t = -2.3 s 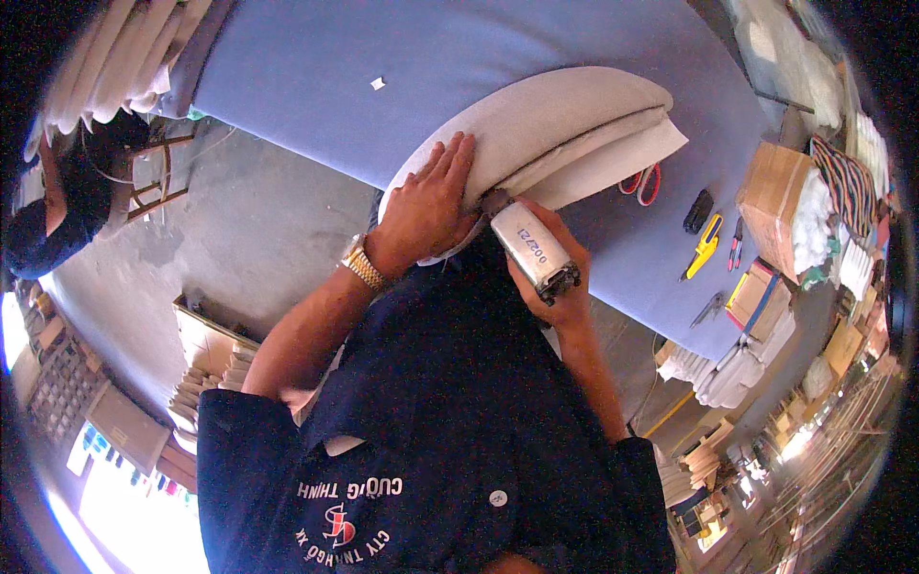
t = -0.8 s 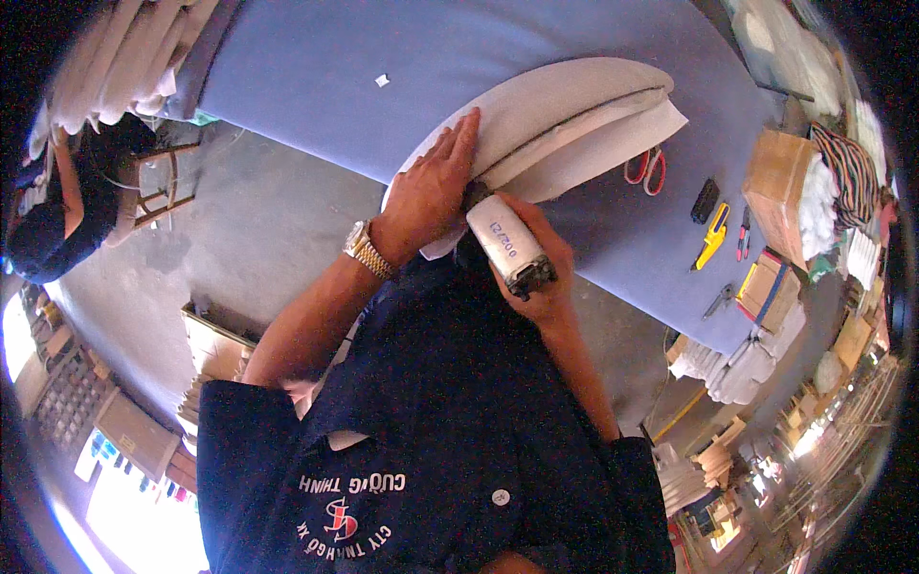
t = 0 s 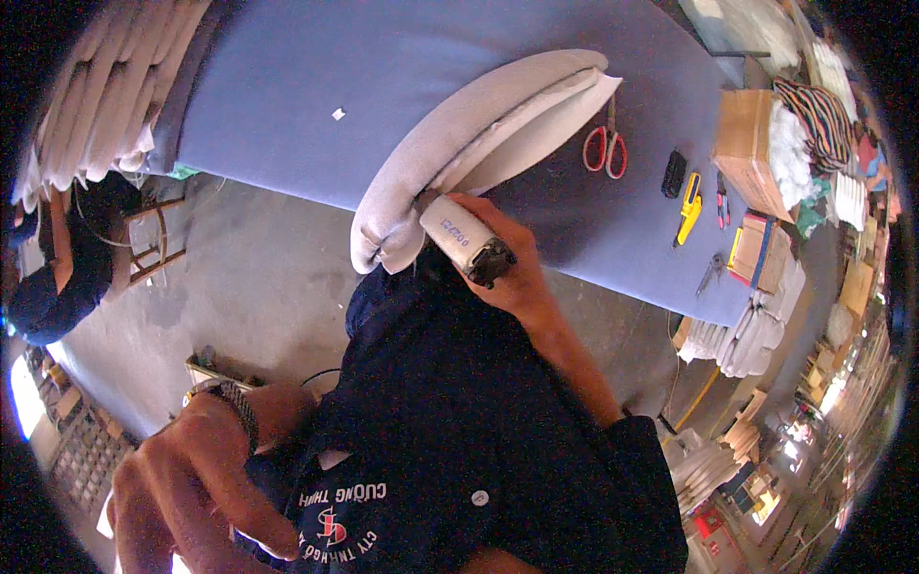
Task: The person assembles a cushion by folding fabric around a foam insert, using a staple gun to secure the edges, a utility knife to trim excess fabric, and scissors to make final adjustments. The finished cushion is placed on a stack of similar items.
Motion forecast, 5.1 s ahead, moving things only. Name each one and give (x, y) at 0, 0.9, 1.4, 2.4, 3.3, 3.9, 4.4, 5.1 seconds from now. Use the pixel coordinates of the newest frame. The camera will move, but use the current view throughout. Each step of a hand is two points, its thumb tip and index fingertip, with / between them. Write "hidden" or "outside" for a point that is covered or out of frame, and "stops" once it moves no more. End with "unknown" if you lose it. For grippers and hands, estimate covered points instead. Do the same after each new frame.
beige fabric-covered cushion: (471, 132) (477, 125) (479, 129) (484, 137) (460, 114) (466, 111) (466, 115) (459, 115)
silver pneumatic staple gun: (462, 237) (463, 223) (457, 241) (459, 265) (464, 224) (452, 250) (457, 248) (445, 258)
left hand: outside (413, 227)/(385, 159) (415, 214)/(386, 160) (415, 234)/(389, 169) (411, 241)/(375, 171) (403, 235)/(373, 165) stops
right hand: (452, 246)/(453, 197) (448, 233)/(447, 188) (446, 247)/(445, 194) (448, 279)/(448, 216) (453, 239)/(443, 195) (442, 262)/(437, 206) (443, 255)/(437, 207) (437, 259)/(425, 216)

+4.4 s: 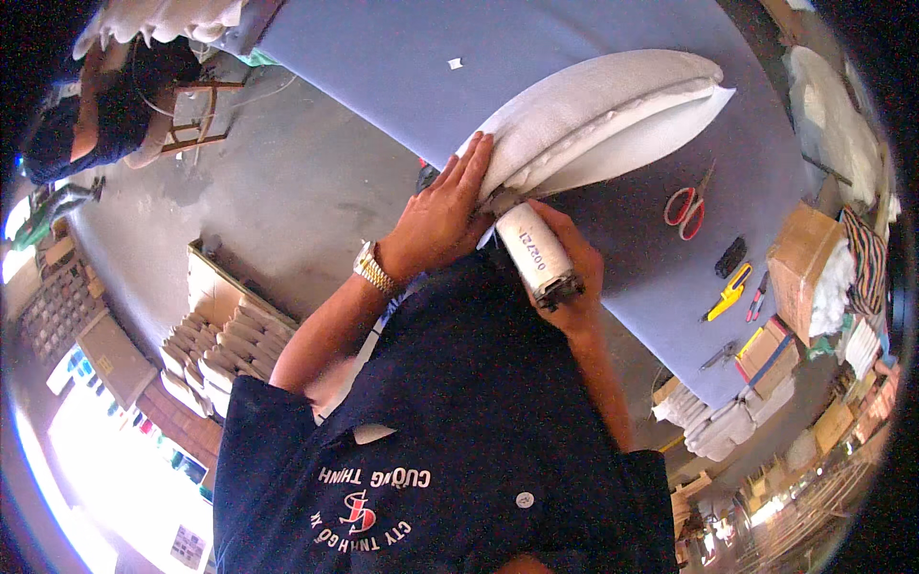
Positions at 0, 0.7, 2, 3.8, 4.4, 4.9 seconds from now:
beige fabric-covered cushion: (586, 122) (577, 118) (576, 123) (578, 126) (562, 97) (569, 121)
silver pneumatic staple gun: (536, 251) (520, 254) (517, 262) (497, 265) (610, 196) (634, 195)
left hand: (489, 212)/(481, 134) (484, 206)/(477, 134) (471, 231)/(481, 164) (453, 225)/(453, 184) (474, 183)/(459, 119) (516, 221)/(526, 147)
right hand: (519, 251)/(533, 203) (511, 252)/(517, 207) (509, 264)/(515, 211) (491, 280)/(497, 216) (593, 201)/(623, 176) (596, 111)/(615, 111)

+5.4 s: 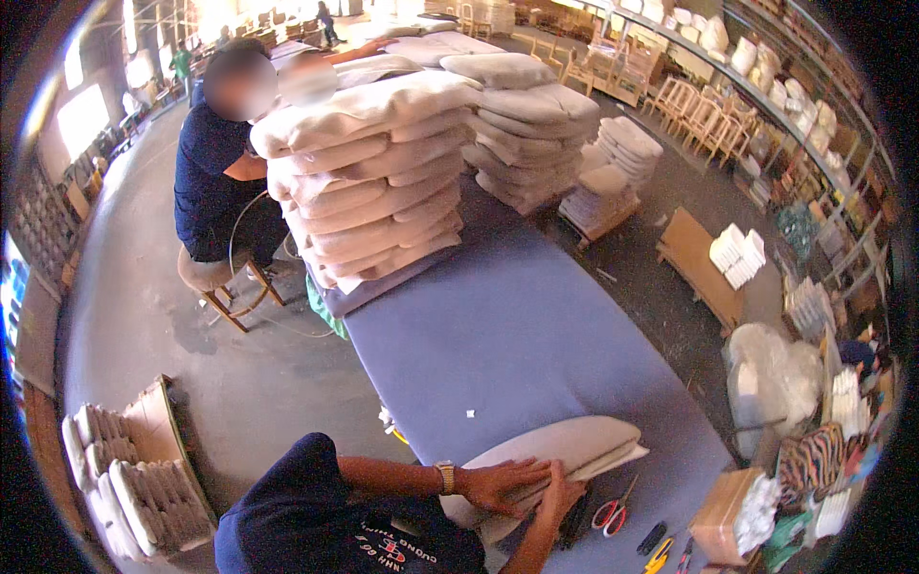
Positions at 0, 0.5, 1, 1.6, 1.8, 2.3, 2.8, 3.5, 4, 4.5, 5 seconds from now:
beige fabric-covered cushion: (546, 462) (531, 374) (537, 418) (536, 428) (533, 416) (519, 445) (535, 440) (535, 435) (534, 424) (545, 425) (554, 440)
yellow utility knife: (656, 563) (656, 563) (656, 563) (656, 563) (656, 563) (659, 568) outside outside (592, 561) (597, 528) (608, 525)
left hand: (518, 517)/(550, 471) (483, 391)/(462, 319) (455, 412)/(462, 376) (459, 417)/(474, 384) (465, 414)/(464, 385) (480, 482)/(483, 441) (521, 462)/(529, 420) (535, 433)/(536, 401) (543, 432)/(545, 390) (550, 424)/(554, 399) (584, 386)/(586, 376)
right hand: (554, 464)/(579, 469) (554, 432)/(571, 391) (552, 450)/(564, 438) (492, 487)/(498, 480) (522, 497)/(528, 492) (626, 567)/(636, 568) (617, 571)/outside (609, 554)/(613, 559) (600, 543)/(595, 539) (610, 520)/(596, 504) (607, 514)/(606, 505)

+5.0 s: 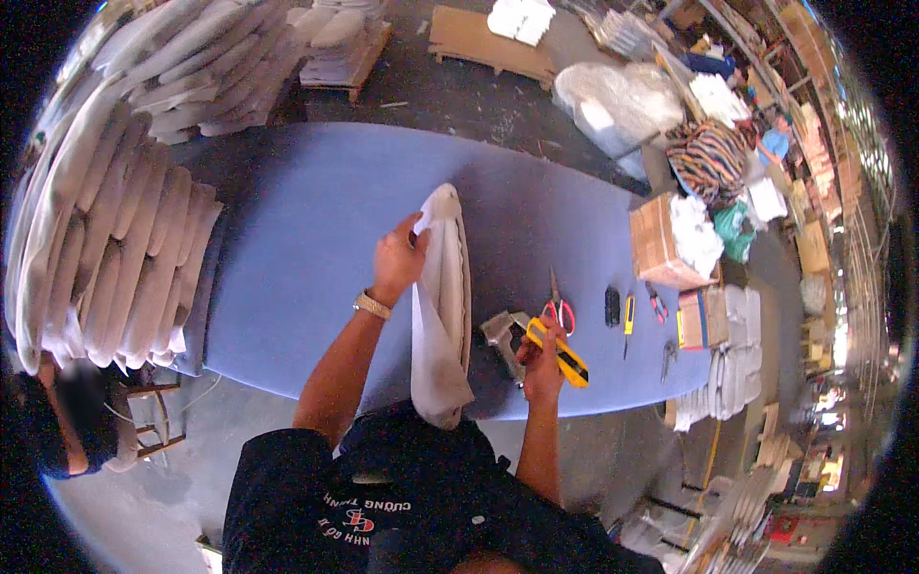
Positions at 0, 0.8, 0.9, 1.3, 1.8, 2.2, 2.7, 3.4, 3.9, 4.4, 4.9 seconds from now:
beige fabric-covered cushion: (442, 301) (430, 292) stops
yellow utility knife: (557, 353) (506, 296) (510, 300) (510, 289) (504, 278) (522, 243) (500, 216) (490, 209) (489, 211) (493, 220) (498, 236)
left hand: (426, 233)/(422, 222) (447, 240)/(465, 218) (440, 230)/(452, 210) (427, 210)/(434, 191) (447, 211)/(440, 198) (437, 204)/(428, 207) stops
right hand: (549, 332)/(541, 321) (489, 284)/(487, 272) (494, 286)/(492, 275) (492, 282)/(491, 269) (485, 272)/(482, 264) (499, 237)/(504, 223) (464, 216)/(473, 197) (453, 211)/(462, 192) (450, 215)/(461, 195) (454, 223)/(464, 205) (455, 238)/(464, 217)

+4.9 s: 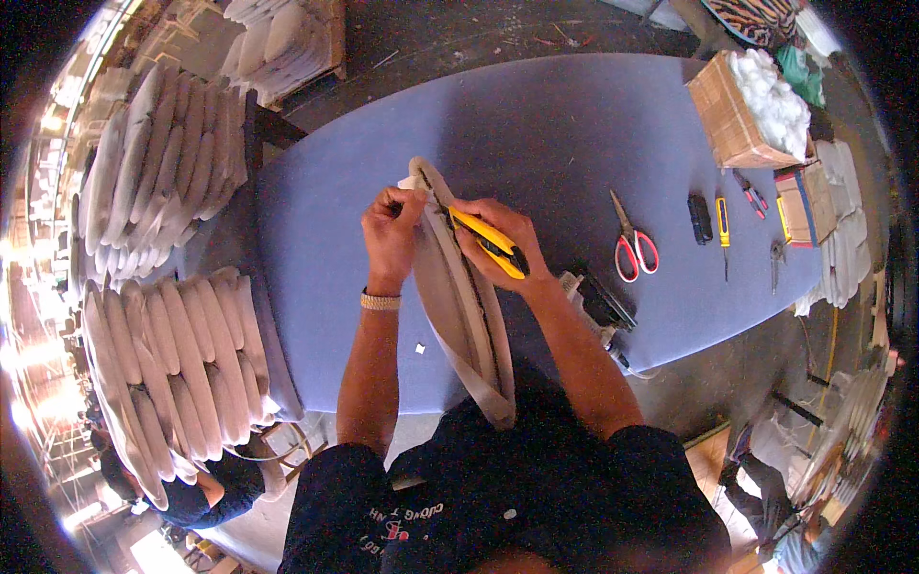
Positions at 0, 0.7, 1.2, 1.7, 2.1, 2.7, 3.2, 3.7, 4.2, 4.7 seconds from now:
beige fabric-covered cushion: (461, 294) (460, 312) (467, 311) (477, 285) (482, 286) (480, 290) (469, 307) (459, 311) stops
yellow utility knife: (488, 241) (520, 314) (538, 346) (556, 327) (567, 327) (560, 333) (555, 392) (546, 368) (529, 359) (532, 373)
left hand: (420, 193)/(418, 204) (449, 181)/(442, 193) (480, 217)/(456, 221) (508, 268)/(496, 249) (535, 274)/(526, 265) (517, 257)/(509, 256) (501, 269)/(491, 275) (457, 277)/(459, 287) (462, 274)/(463, 287) (469, 275)/(466, 291)
right hand: (460, 232)/(459, 205) (492, 301)/(492, 273) (510, 337)/(512, 308) (526, 318)/(530, 294) (536, 316)/(544, 290) (532, 324)/(535, 301) (526, 379)/(531, 354) (515, 354)/(521, 325) (500, 347)/(503, 316) (503, 358)/(506, 333)

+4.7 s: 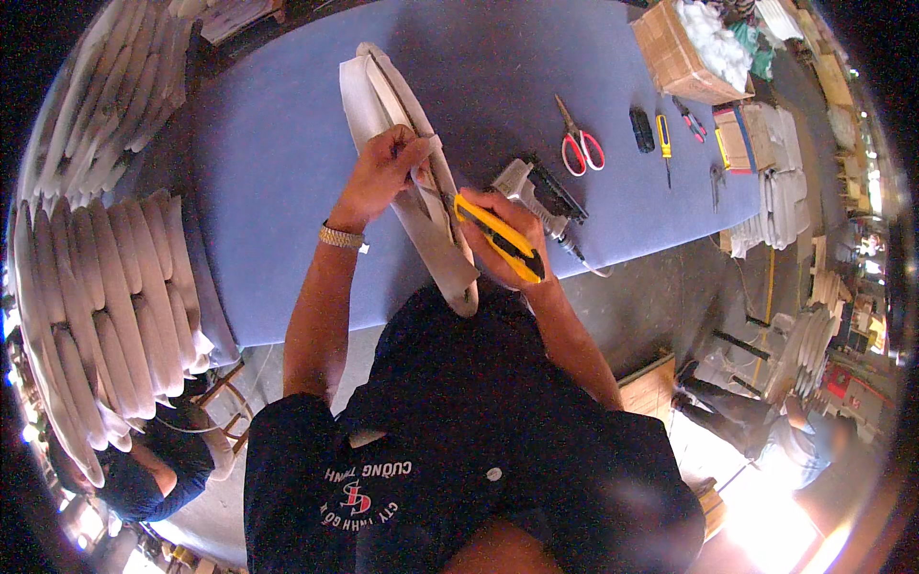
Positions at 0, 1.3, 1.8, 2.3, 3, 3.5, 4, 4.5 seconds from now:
yellow utility knife: (498, 238) (508, 276) (514, 274) (509, 278) (509, 275) (518, 299) stops
left hand: (426, 141)/(421, 160) (438, 258)/(433, 250) (439, 316)/(435, 309) (458, 199)/(435, 191) (469, 192)/(452, 201) (482, 185)/(463, 196) stops
right hand: (465, 224)/(467, 195) (474, 259)/(477, 233) (477, 257)/(481, 231) (473, 260)/(477, 233) (475, 258)/(480, 232) (487, 280)/(491, 253) (492, 280)/(501, 249) (489, 283)/(493, 255)

